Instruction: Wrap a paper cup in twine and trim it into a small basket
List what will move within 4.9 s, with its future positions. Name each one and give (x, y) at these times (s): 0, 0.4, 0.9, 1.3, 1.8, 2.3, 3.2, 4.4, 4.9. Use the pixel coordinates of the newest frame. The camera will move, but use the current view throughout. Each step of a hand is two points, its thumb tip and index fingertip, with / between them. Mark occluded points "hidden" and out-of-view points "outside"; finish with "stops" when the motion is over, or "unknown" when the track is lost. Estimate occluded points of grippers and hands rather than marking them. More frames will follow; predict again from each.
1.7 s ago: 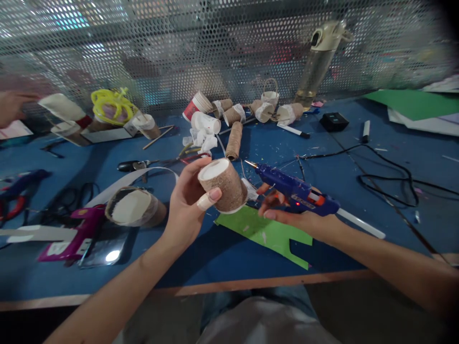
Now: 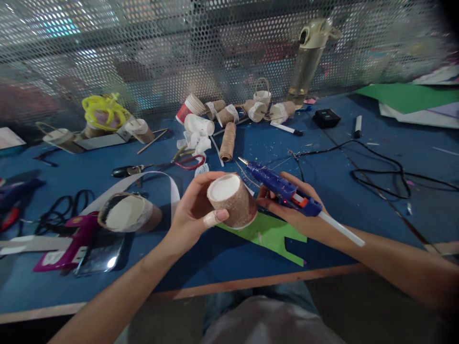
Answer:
twine-wrapped paper cup: (233, 201) (234, 203) (212, 183) (207, 179) (204, 173) (196, 174) (216, 222) (216, 209) (220, 212)
blue hot glue gun: (280, 188) (281, 188) (291, 175) (291, 191) (257, 227) (249, 232) (247, 237) stops
scissors with red and yellow handles: (183, 161) (183, 161) (183, 161) (183, 161) (183, 161) (183, 161) (183, 161) (246, 121) (276, 113)
tangled white ribbon: (196, 143) (196, 143) (196, 143) (196, 143) (196, 143) (196, 143) (196, 143) (256, 164) (256, 162)
left hand: (230, 214)/(224, 179) (231, 219)/(224, 178) (192, 177)/(205, 165) (190, 173)/(197, 165) (181, 168)/(187, 155) (168, 171)/(181, 160) (188, 210)/(220, 186) (189, 198)/(211, 174) (196, 198)/(223, 180)
right hand: (261, 206)/(269, 198) (261, 208)/(269, 198) (265, 187)/(277, 188) (267, 206)/(279, 199) (274, 225)/(256, 220) (272, 229)/(246, 220) (209, 164)/(211, 166) (245, 116)/(246, 117) (266, 119)/(275, 118)

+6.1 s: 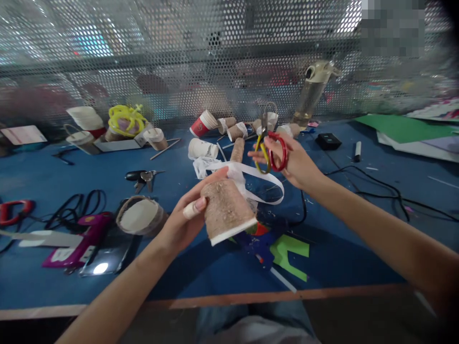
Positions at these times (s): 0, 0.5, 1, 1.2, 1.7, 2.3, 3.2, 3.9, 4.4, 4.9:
twine-wrapped paper cup: (227, 210) (227, 213) (222, 211) (217, 198) (208, 185) (210, 188) (229, 205) (230, 207) stops
scissors with red and yellow handles: (268, 145) (258, 169) (275, 143) (290, 127) (307, 142) (294, 214) (289, 226) (285, 223) (283, 224) (284, 227)
tangled white ribbon: (247, 180) (230, 169) (249, 176) (253, 174) (257, 180) stops
left hand: (206, 199)/(225, 172) (207, 199)/(229, 176) (201, 198)/(226, 177) (192, 186)/(215, 172) (184, 172)/(199, 165) (191, 185)/(197, 168) (218, 217)/(216, 183) (221, 223)/(218, 187) (226, 229)/(220, 191) (227, 231)/(220, 192)
right hand: (262, 137)/(268, 142) (254, 158)/(253, 163) (269, 138)/(264, 143) (280, 127)/(277, 131) (299, 145)/(300, 147) (288, 241)/(285, 209) (269, 251)/(265, 207) (266, 240)/(270, 216) (268, 232)/(270, 217) (265, 238)/(271, 220)

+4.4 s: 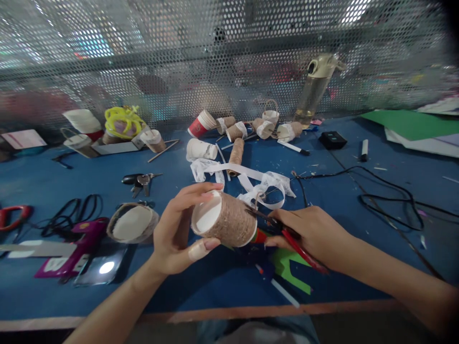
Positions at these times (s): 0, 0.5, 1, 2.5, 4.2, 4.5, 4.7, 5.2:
twine-wrapped paper cup: (225, 219) (227, 220) (228, 219) (229, 217) (217, 214) (216, 222) (220, 236) (202, 206)
scissors with red and yellow handles: (285, 231) (286, 235) (286, 232) (289, 233) (329, 202) (330, 211) (328, 215) (333, 212)
left hand: (220, 243)/(212, 202) (222, 244)/(213, 203) (223, 242)/(212, 199) (226, 243)/(216, 205) (194, 202)/(214, 184) (194, 211)/(215, 188) (194, 231)/(218, 197) (175, 197)/(195, 177)
right hand: (268, 243)/(271, 224) (265, 250)/(272, 228) (268, 238)/(276, 228) (264, 240)/(278, 231) (330, 207)/(326, 193) (337, 211)/(330, 203) (328, 214)/(312, 200) (273, 239)/(263, 228)

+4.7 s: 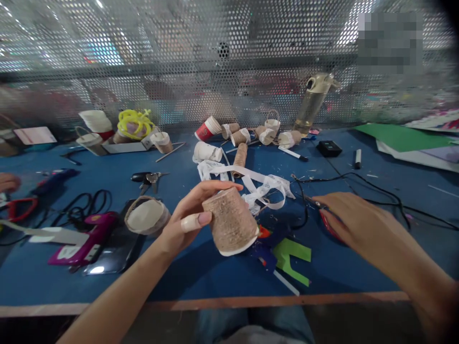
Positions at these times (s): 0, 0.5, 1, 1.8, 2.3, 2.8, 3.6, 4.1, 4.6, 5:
twine-wrapped paper cup: (232, 221) (215, 196) (205, 187) (219, 192) (225, 200) stops
blue hot glue gun: (263, 248) (263, 248) (271, 230) (305, 220) (304, 219) (305, 229) stops
left hand: (210, 215)/(230, 188) (194, 186)/(209, 172) (182, 180)/(198, 165) (198, 178)/(212, 170) (216, 197)/(219, 177) (220, 204)/(223, 182) (221, 210)/(222, 184) (221, 207)/(220, 183) (222, 211)/(221, 185) (221, 208)/(221, 182)
right hand: (324, 212)/(310, 200) (274, 234)/(265, 224) (285, 230)/(263, 216) (286, 222)/(288, 222) (286, 220)/(298, 228) (284, 229)/(301, 231) (289, 233)/(305, 232) (287, 224)/(303, 233) unknown

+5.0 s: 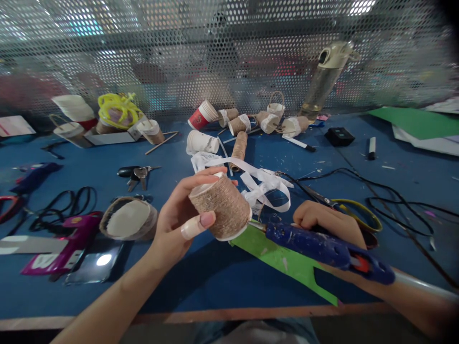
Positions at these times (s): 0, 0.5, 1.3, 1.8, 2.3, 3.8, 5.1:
twine-wrapped paper cup: (222, 207) (223, 207) (226, 206) (227, 206) (228, 205) (228, 204) (226, 198)
blue hot glue gun: (326, 250) (332, 253) (328, 252) (328, 252) (327, 254) (315, 247) (314, 249)
left hand: (215, 217)/(214, 184) (214, 214)/(215, 184) (216, 210)/(220, 181) (217, 212)/(222, 182) (217, 206)/(221, 181) (216, 203)/(216, 179) (217, 198)/(214, 176)
right hand: (298, 230)/(313, 242) (300, 229)/(315, 241) (297, 226)/(311, 241) (301, 228)/(312, 241) (299, 229)/(309, 240) (308, 225)/(305, 238) (303, 225)/(306, 238)

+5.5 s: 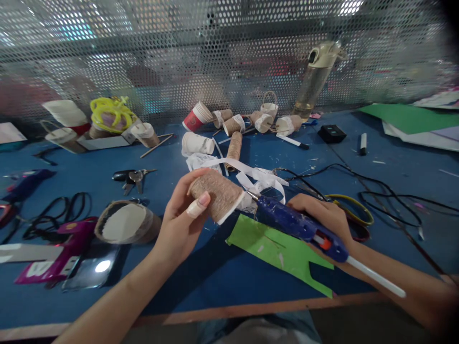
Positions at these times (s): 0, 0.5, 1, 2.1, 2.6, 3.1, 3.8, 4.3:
twine-wrapped paper cup: (217, 195) (199, 185) stops
blue hot glue gun: (299, 226) (286, 281) (293, 250) (374, 221) (382, 178) (387, 144) (312, 178) (308, 167)
light green notched paper piece: (278, 250) (257, 240) (261, 246) (304, 236) (329, 183) (350, 139) (301, 169) (306, 172)
left hand: (207, 193)/(203, 173) (190, 185)/(185, 163) (194, 189)/(189, 165) (191, 185)/(187, 162) stops
right hand: (294, 220)/(294, 225) (290, 282)/(268, 258) (299, 248)/(277, 223) (324, 220)/(319, 213) unknown

